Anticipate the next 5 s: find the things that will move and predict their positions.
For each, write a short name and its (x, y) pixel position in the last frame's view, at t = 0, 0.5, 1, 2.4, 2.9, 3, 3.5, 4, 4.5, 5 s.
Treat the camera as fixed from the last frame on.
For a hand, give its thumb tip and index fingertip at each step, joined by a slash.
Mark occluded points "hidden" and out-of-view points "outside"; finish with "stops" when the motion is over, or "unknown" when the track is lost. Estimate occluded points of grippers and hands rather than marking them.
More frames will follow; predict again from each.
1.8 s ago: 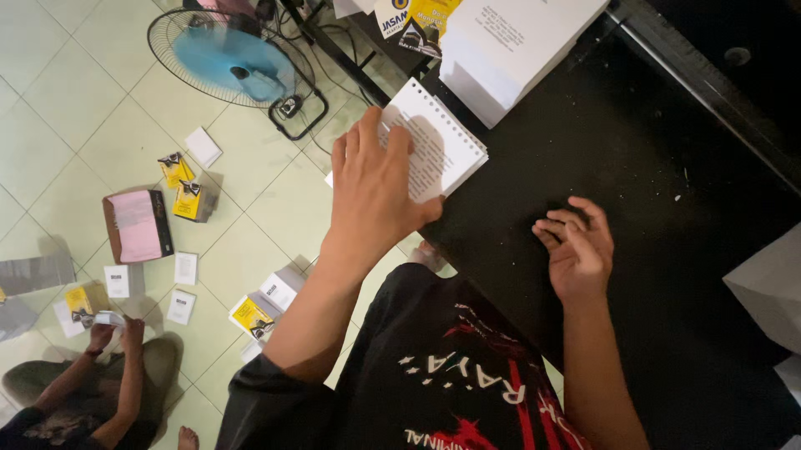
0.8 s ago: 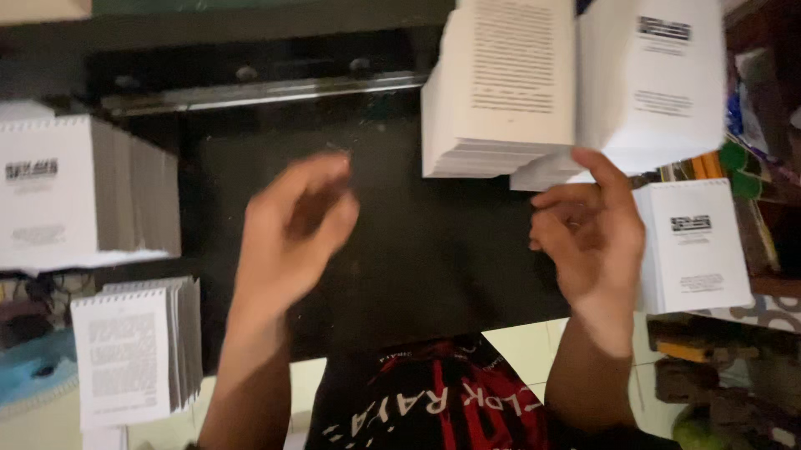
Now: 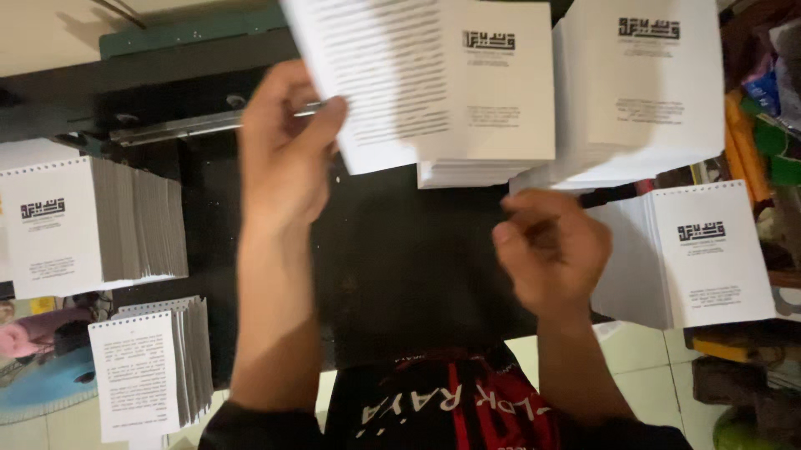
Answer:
bundle of printed pages with blank back: (376, 75) (342, 253) (333, 250) (200, 159) (193, 165) (190, 167) (239, 236) (153, 374) (50, 422) (121, 374)
left hand: (347, 110)/(331, 83) (328, 278)/(325, 268) (326, 286)/(318, 269) (270, 308)/(257, 292) (274, 317)/(260, 299) (277, 319)/(263, 304) (231, 328)/(237, 302) (183, 440)/(180, 354) (137, 419)/(71, 422) (244, 360)/(211, 322)
right hand: (502, 232)/(512, 208) (375, 272)/(371, 254) (364, 284)/(379, 245) (231, 180)/(248, 149) (229, 186)/(243, 154) (227, 188)/(241, 155) (286, 269)/(303, 217) (243, 365)/(233, 307) (288, 318)/(288, 310) (469, 326)/(467, 307)

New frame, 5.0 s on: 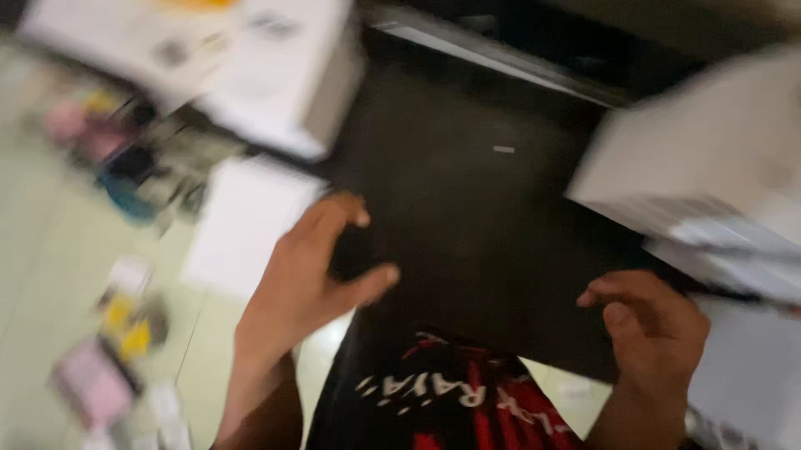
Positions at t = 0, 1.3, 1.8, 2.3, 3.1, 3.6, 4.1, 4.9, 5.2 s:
bundle of pages with black logo cover: hidden (710, 66) (706, 64) (679, 60) (425, 225) (425, 199) (341, 121) (312, 80) (313, 81)
left hand: (394, 279)/(369, 233) (664, 67)/(668, 43) (641, 64)/(662, 46) (621, 67)/(618, 28) (404, 242)/(405, 229) (402, 240)/(397, 223) (346, 250)/(319, 233) (351, 256)/(334, 229) (353, 256)/(336, 231)
right hand: (613, 311)/(603, 293) (662, 198)/(716, 140) (652, 201)/(723, 132) (652, 198)/(717, 127) (451, 246)/(450, 234) (447, 248)/(470, 214) (366, 159)/(389, 132) (337, 112)/(362, 84) (339, 115)/(364, 87)

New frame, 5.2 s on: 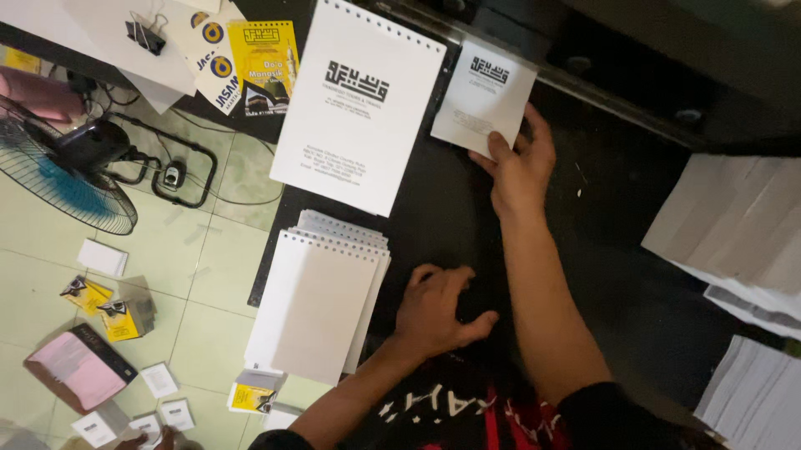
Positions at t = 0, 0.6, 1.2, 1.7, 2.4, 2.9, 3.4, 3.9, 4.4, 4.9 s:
bundle of pages with black logo cover: (484, 98) (490, 121) (640, 338) (743, 448) (343, 332) (362, 292) (313, 344) stops
bundle of white printed pages: outside outside outside outside outside outside outside outside outside (560, 321)
left hand: (495, 320)/(473, 281) (493, 324)/(470, 283) (613, 367)/(628, 321) outside/(735, 384) (392, 349)/(330, 346) (385, 330)/(338, 309) outside/(735, 394) outside outside (573, 350)/(576, 333)
right hand: (495, 141)/(530, 113) (498, 161)/(538, 139) (630, 363)/(656, 335) (660, 388)/(665, 346) (586, 328)/(592, 311) (599, 388)/(606, 371) outside outside outside (583, 356)/(610, 330)

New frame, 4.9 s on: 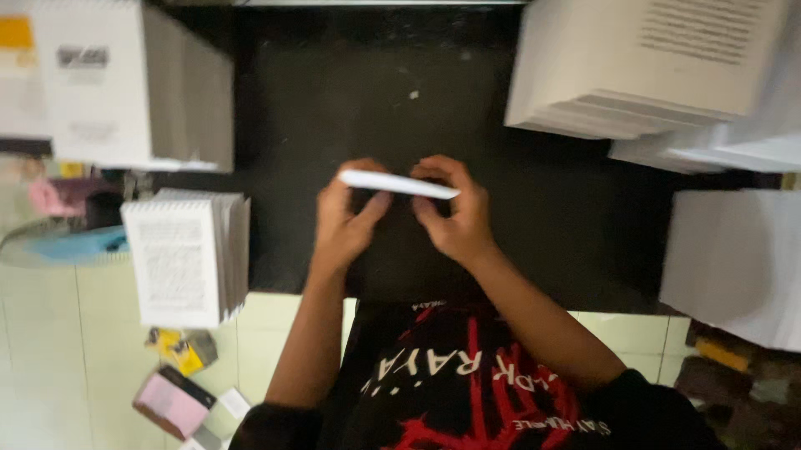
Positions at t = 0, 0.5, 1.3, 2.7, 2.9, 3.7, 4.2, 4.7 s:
bundle of white printed pages: (398, 185) (418, 179) (342, 140) (289, 31) (289, 33) (289, 170) (98, 344) (165, 250)
left hand: (389, 199)/(383, 180) (391, 198)/(390, 183) (330, 185)/(325, 162) (327, 210)/(307, 182) (327, 213)/(310, 185) (238, 265)/(273, 219) (87, 446)/(65, 334) (204, 285)/(136, 272)
right hand: (418, 208)/(424, 170) (416, 191)/(422, 183) (365, 190)/(386, 149) (293, 56)/(318, 28) (295, 60)/(318, 30) (314, 218)/(334, 162) (259, 294)/(256, 243) (410, 225)/(408, 215)

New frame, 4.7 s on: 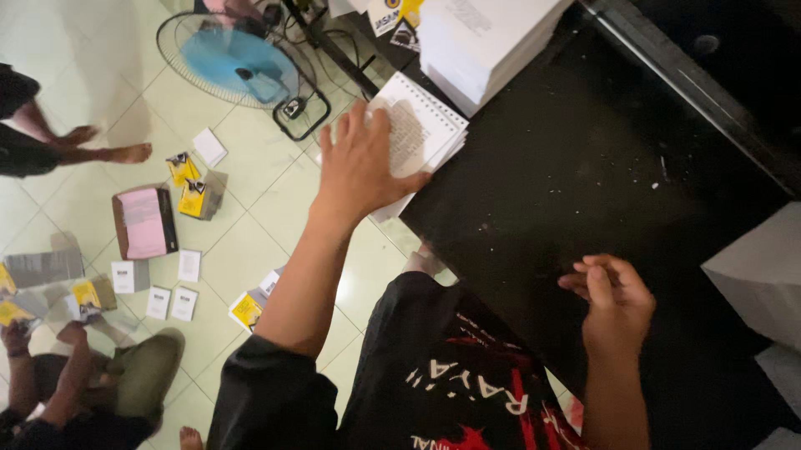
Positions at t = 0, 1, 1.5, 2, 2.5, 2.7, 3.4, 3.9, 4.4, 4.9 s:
bundle of white printed pages: (403, 138) (378, 140) stops
bundle of printed pages with blank back: hidden outside outside outside outside outside (611, 253) (635, 236) (591, 140) (590, 60)
left hand: (427, 190)/(386, 137) outside outside outside outside outside (597, 250)/(602, 243) (583, 244)/(598, 229) (544, 189)/(531, 166) (517, 227)/(509, 186)
right hand: (595, 276)/(593, 267) outside outside outside outside outside (617, 275)/(628, 269) (609, 272)/(648, 269) (585, 191)/(624, 176) (579, 100)/(616, 96)

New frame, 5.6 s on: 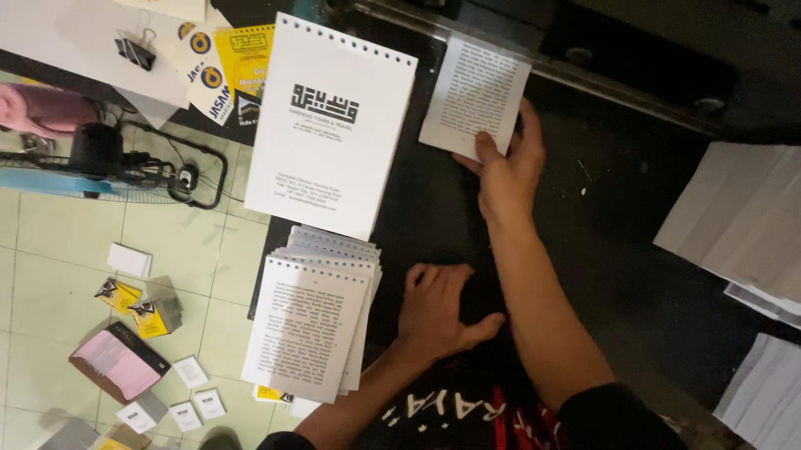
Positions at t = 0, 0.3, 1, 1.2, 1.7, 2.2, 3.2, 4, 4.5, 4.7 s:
bundle of printed pages with blank back: (476, 99) (478, 101) (485, 132) (501, 160) (620, 333) outside outside (336, 340) outside outside
left hand: (502, 322)/(472, 277) (504, 323)/(475, 279) (495, 331)/(472, 292) (496, 332)/(474, 296) (469, 327)/(470, 303) (462, 414)/(510, 374) (352, 392)/(274, 383) (357, 344)/(280, 289) outside/(556, 411) outside/(744, 420)
right hand: (485, 139)/(524, 108) (486, 139)/(523, 107) (483, 147)/(524, 113) (493, 178)/(534, 148) (582, 325)/(646, 280) (532, 408)/(601, 351) (493, 293)/(495, 278) (510, 304)/(510, 287) (783, 444)/outside outside

